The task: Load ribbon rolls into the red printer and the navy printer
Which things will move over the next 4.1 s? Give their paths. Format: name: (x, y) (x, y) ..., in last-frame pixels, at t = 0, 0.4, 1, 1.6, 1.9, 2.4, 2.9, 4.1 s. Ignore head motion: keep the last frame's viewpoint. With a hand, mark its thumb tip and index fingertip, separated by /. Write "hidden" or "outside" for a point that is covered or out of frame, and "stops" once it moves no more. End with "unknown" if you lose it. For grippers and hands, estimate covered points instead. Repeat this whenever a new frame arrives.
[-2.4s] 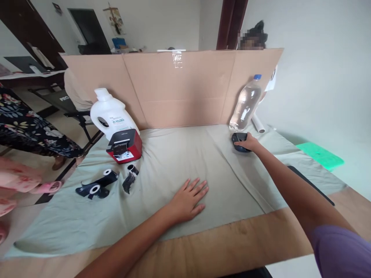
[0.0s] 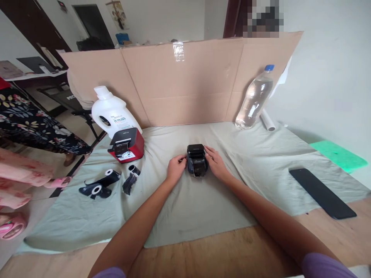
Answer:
black ribbon roll with white core: hidden hidden (197, 144) (245, 150) (245, 147) stops
black ribbon roll with white core: (133, 172) (133, 172) (133, 172) (133, 172) (133, 172) (133, 172) (133, 172) (198, 147)
left hand: (185, 159)/(189, 157) (184, 160)/(188, 156) (184, 159)/(189, 155) (184, 159)/(189, 155) (165, 155)/(166, 154) (122, 164)/(117, 168) unknown
right hand: (206, 154)/(201, 148) (201, 146)/(199, 144) (202, 146)/(201, 141) (243, 144)/(244, 143) unknown

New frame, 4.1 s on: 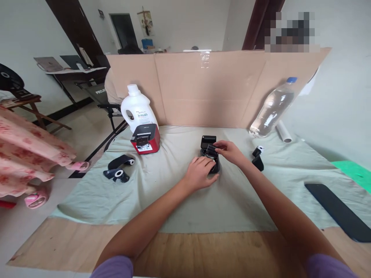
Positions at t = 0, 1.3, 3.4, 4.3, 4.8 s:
navy printer: (209, 157) (209, 159) (235, 144) (274, 143) (275, 146)
left hand: (217, 175)/(216, 165) (211, 170)/(216, 167) unknown
right hand: (215, 151)/(212, 148) (212, 154)/(210, 149) (235, 155)/(245, 135) (267, 145)/(268, 140) (188, 146)/(186, 139)

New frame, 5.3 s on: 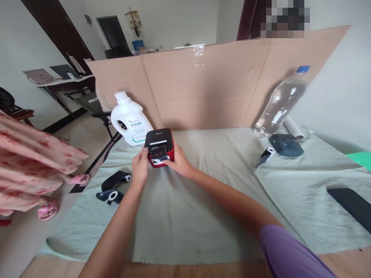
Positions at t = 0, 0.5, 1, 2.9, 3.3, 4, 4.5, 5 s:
red printer with black lid: (159, 148) (218, 166) (218, 167) (213, 165) (212, 167) (216, 168) stops
black ribbon roll with white core: (267, 154) (267, 154) (267, 154) (267, 154) (267, 154) (266, 157) (244, 149) (218, 160)
black ribbon roll with white core: hidden hidden hidden (147, 163) (147, 172) (144, 168) stops
left hand: (147, 150)/(148, 147) (205, 172)/(199, 160) (202, 176)/(203, 169) (204, 174)/(206, 167) (203, 176)/(205, 167) (202, 176)/(204, 169) (202, 177)/(204, 170) (204, 178)/(202, 166)

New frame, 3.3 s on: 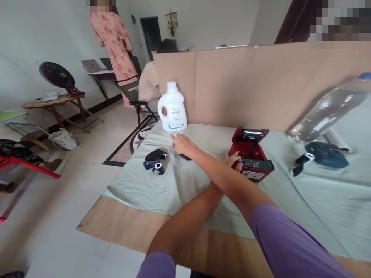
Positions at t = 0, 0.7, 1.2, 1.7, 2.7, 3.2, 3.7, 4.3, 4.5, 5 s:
black ribbon roll with white core: (304, 161) (304, 162) (294, 144) (256, 153) (252, 148) hidden hidden hidden hidden hidden
black ribbon roll with white core: (184, 154) (182, 149) (182, 149) (182, 149) (182, 149) (182, 149) (182, 149) (177, 148) (175, 148) (181, 183)
left hand: (241, 164)/(242, 157) (240, 164)/(240, 159) (240, 164)/(240, 159) (242, 166)/(239, 156) (249, 171)/(251, 167) (249, 170)/(249, 164) (250, 170)/(243, 155) (177, 144)/(174, 141) (176, 145)/(173, 141) (192, 157)/(187, 149)
right hand: (174, 146)/(172, 137) (302, 156)/(305, 156) (304, 148)/(308, 143) (266, 154)/(259, 148) (264, 138)/(262, 138) (264, 156)/(262, 143) (266, 158)/(260, 144) (265, 156)/(261, 147) (266, 156)/(261, 147) (269, 162)/(263, 150)

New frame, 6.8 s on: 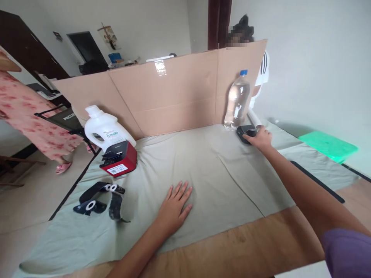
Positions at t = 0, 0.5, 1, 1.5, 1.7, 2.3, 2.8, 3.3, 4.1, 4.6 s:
navy printer: hidden (218, 144) (186, 160) stops
black ribbon roll with white core: (117, 193) (117, 193) (117, 193) (117, 193) (117, 193) (117, 193) (117, 193) (117, 193) (117, 193) (105, 191)
left hand: (191, 204)/(193, 188) (191, 209)/(194, 191) (187, 205)/(191, 191) (182, 159)/(182, 156) (179, 159)/(181, 157) (178, 156)/(181, 153) (179, 149)/(180, 146) (187, 157)/(188, 153) (137, 178)/(134, 174) (107, 185)/(104, 181)

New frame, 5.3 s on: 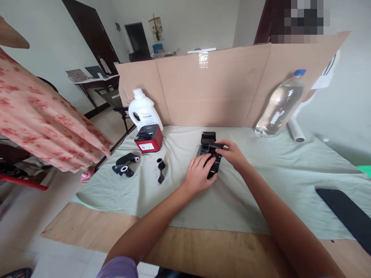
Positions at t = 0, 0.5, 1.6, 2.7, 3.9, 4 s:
navy printer: (209, 153) (207, 151) (207, 154) (242, 146) (272, 147) (272, 147)
left hand: (215, 172)/(217, 157) (210, 173)/(214, 161) (205, 167)/(211, 161) (231, 153)/(233, 145) unknown
right hand: (216, 149)/(214, 143) (211, 148)/(208, 144) (211, 146)/(210, 144) (249, 136)/(241, 138) (149, 147)/(158, 130) (146, 147)/(158, 130)

